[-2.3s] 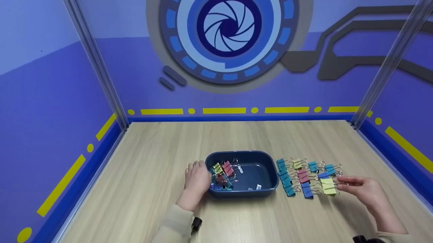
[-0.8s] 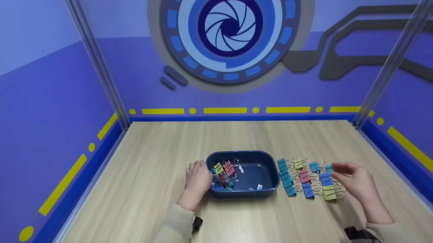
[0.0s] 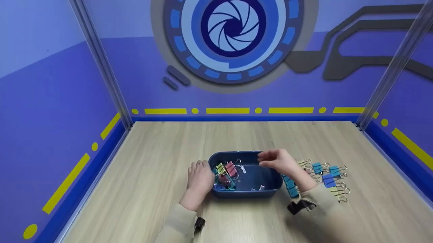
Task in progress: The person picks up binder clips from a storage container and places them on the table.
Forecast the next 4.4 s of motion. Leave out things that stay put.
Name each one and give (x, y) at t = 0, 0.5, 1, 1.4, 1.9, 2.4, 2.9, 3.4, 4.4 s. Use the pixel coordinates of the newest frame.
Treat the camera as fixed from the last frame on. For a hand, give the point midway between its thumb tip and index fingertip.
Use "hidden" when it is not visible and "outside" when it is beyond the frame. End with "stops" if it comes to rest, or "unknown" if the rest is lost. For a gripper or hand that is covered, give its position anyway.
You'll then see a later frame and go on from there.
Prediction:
pink binder clip: (231, 169) (231, 169) (231, 169) (232, 170) (233, 168) (240, 161) (255, 158) (285, 166) (357, 172)
right hand: (261, 162) (246, 163) (238, 165) (239, 168) (240, 167) (248, 161) (264, 158) (294, 166) (365, 173)

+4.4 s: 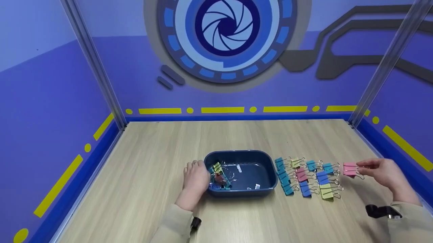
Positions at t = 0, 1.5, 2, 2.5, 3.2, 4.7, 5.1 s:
pink binder clip: (350, 169) (346, 178) stops
teal binder clip: (227, 182) (227, 182) (227, 182) (227, 182) (227, 182) (234, 176) (244, 167)
right hand: (357, 169) (315, 150) (268, 161) (245, 169) (233, 175) (240, 173) (251, 166)

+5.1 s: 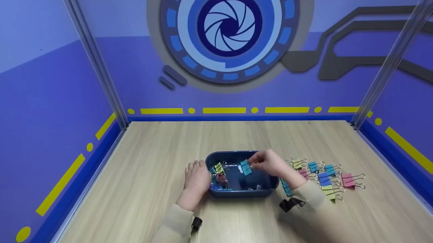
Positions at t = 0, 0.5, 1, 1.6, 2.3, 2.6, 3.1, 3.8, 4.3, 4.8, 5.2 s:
teal binder clip: (246, 167) (273, 165) (306, 167) (347, 179) (348, 191) stops
right hand: (252, 167) (280, 164) (313, 167) (354, 180) (354, 190) (353, 191) (353, 190) (329, 168) (282, 161) (249, 163) (234, 165)

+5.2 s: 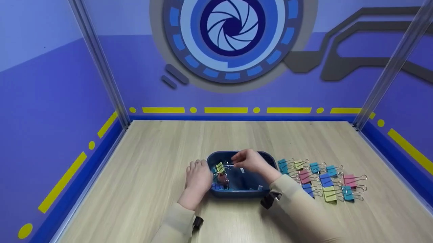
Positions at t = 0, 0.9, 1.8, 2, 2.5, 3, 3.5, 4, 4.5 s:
small yellow binder clip: (220, 167) (220, 168) (227, 165) (232, 162) (259, 164) (287, 182) (291, 201) stops
right hand: (236, 165) (227, 168) (233, 166) (238, 163) (266, 165) (292, 183) (297, 203) (297, 204) (295, 190)

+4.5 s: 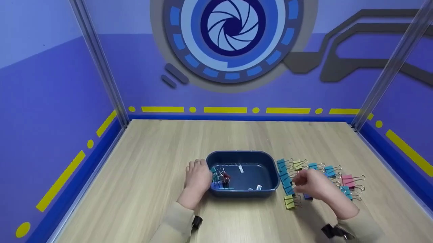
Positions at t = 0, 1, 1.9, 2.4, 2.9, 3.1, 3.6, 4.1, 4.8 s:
pink binder clip: (226, 178) (226, 180) (239, 176) (237, 175) (237, 176) (236, 176) (236, 176) (238, 171) (255, 164)
right hand: (294, 190) (228, 174) (248, 175) (247, 178) (247, 171) (244, 172) (241, 174) (244, 170) (261, 163)

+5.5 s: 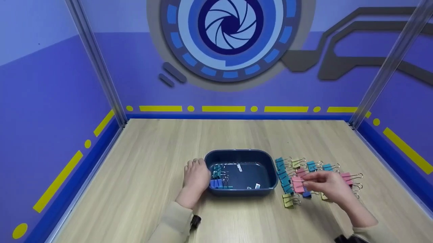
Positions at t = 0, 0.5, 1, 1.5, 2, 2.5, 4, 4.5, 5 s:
pink binder clip: (298, 184) (309, 202) (310, 204) (310, 204) (310, 204) hidden hidden hidden hidden
teal binder clip: (228, 187) (228, 187) (228, 187) (228, 187) (228, 187) (228, 187) (232, 185) (239, 180) (239, 181)
right hand: (303, 183) (316, 201) (315, 204) (314, 185) (282, 169) (256, 166) (238, 180) (245, 177) (245, 180)

